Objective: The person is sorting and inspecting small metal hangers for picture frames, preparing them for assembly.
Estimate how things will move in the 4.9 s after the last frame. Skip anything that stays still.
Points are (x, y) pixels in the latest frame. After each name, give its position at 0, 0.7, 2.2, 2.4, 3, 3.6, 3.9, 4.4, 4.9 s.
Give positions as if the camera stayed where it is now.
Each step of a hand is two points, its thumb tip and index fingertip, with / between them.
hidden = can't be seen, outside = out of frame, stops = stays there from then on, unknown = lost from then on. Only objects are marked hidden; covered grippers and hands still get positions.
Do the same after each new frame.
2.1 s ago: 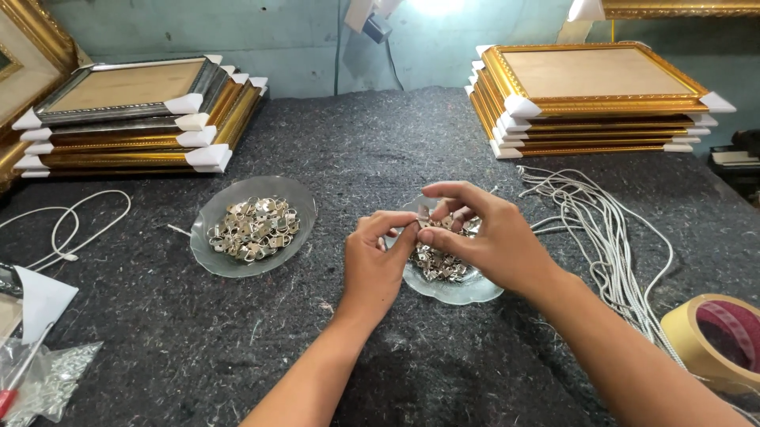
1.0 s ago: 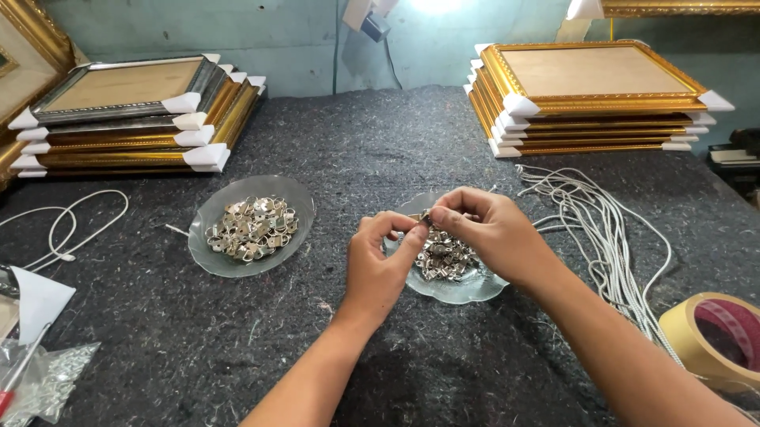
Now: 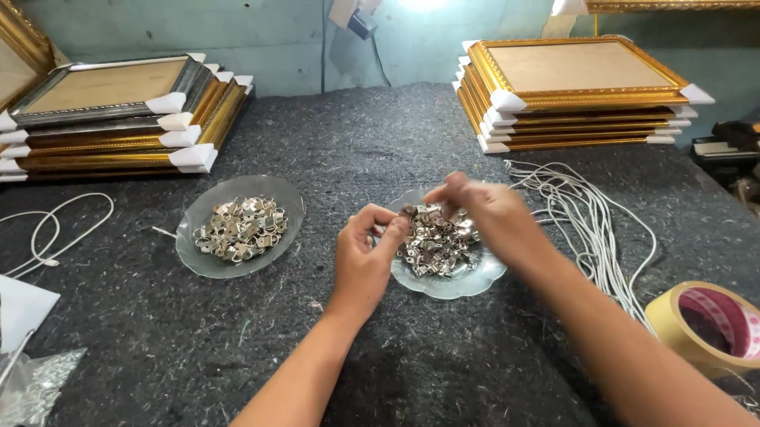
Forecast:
left hand: (406, 220)/(406, 229) (398, 219)/(400, 226) (146, 145)/(138, 126) (270, 172)/(215, 148) (412, 235)/(414, 194) (261, 197)/(264, 193) (255, 211)/(251, 210) (411, 214)/(414, 198) (412, 220)/(419, 224)
right hand: (446, 176)/(426, 204) (477, 192)/(470, 200) (481, 193)/(472, 208) (481, 194)/(471, 208) (476, 191)/(470, 194) (442, 227)/(439, 221) (443, 233)/(437, 224) (425, 220)/(421, 204) (429, 219)/(428, 216)

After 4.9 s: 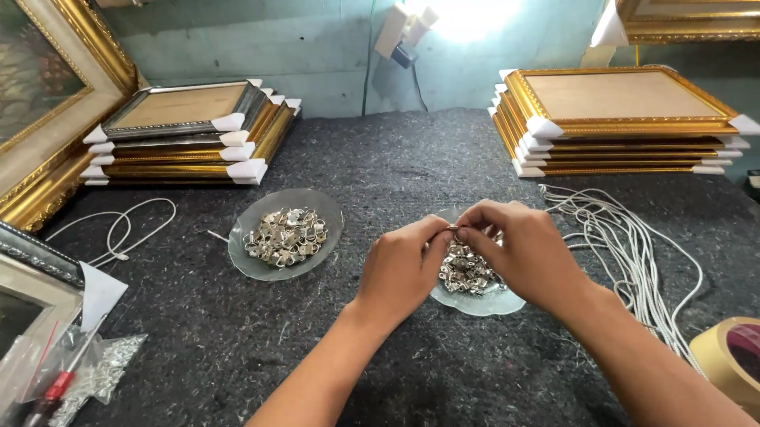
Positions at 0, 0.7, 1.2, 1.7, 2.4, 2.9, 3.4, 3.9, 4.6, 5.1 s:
small silver metal hanger: (454, 230) (451, 229) (389, 210) hidden hidden hidden hidden hidden hidden hidden
left hand: (447, 236)/(454, 240) (441, 238)/(432, 254) (381, 213)/(378, 221) (278, 171)/(262, 150) (458, 261)/(445, 229) stops
right hand: (464, 237)/(463, 234) (464, 229)/(464, 233) (531, 199)/(511, 221) (532, 202)/(512, 226) (512, 214)/(509, 216) stops

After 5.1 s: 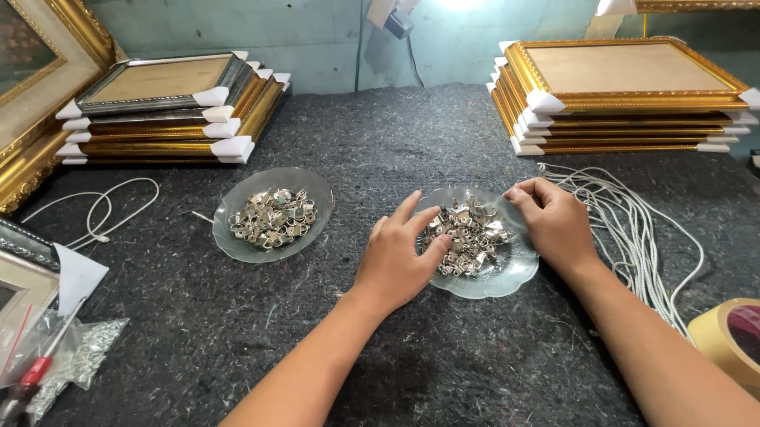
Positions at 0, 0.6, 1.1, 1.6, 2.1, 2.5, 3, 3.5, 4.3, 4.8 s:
left hand: (448, 241)/(438, 212) (447, 241)/(437, 211) (436, 222)/(438, 202) (452, 235)/(448, 222) (444, 228)/(444, 217) stops
right hand: (508, 195)/(504, 200) (507, 197)/(503, 200) (477, 248)/(476, 240) (466, 218)/(470, 220) (501, 209)/(503, 208) (500, 225)/(498, 223) (494, 217)/(491, 214) (488, 202)/(480, 207) (465, 215)/(447, 204) (447, 219)/(447, 207)

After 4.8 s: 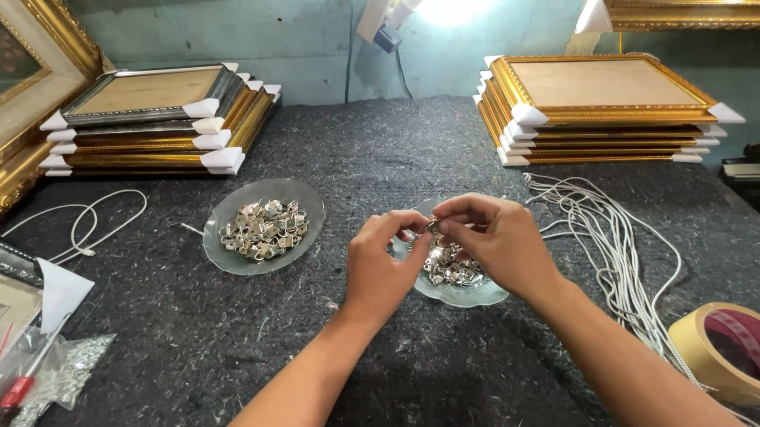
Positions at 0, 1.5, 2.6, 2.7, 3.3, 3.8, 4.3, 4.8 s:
left hand: (431, 237)/(427, 227) (416, 228)/(416, 238) stops
right hand: (436, 228)/(436, 217) (435, 285)/(430, 249) (471, 236)/(470, 229) (451, 266)/(453, 248) (454, 215)/(444, 216) (467, 227)/(469, 234) (456, 250)/(458, 251) (475, 238)/(471, 228)

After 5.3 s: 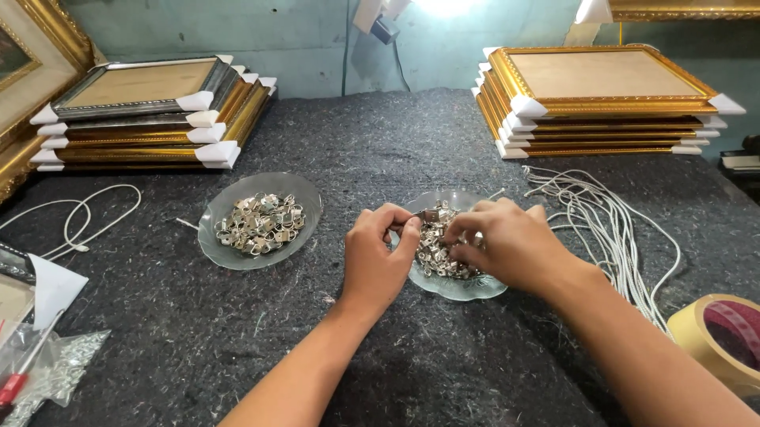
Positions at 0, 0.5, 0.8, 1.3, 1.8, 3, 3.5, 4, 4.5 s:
right hand: (454, 253)/(455, 243) (462, 236)/(465, 236) (478, 214)/(481, 217) (464, 247)/(462, 239) (457, 252)/(459, 245) (475, 239)/(469, 231) (471, 223)/(477, 221) (453, 214)/(450, 188) (435, 232)/(431, 213)

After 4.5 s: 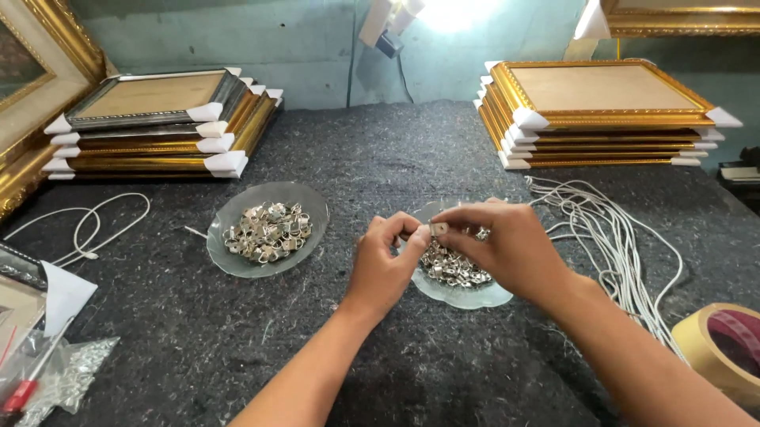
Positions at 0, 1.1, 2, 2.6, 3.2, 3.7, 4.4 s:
left hand: (425, 231)/(423, 244) (434, 234)/(430, 222) (432, 228)/(430, 218) (434, 230)/(431, 217) (436, 234)/(415, 218) (429, 228)/(423, 220) (435, 236)/(426, 218)
right hand: (441, 241)/(436, 223) (469, 229)/(460, 213) (447, 226)/(442, 214) (446, 230)/(447, 216) (440, 230)/(438, 223) (430, 254)/(435, 207) (429, 250)/(432, 206)

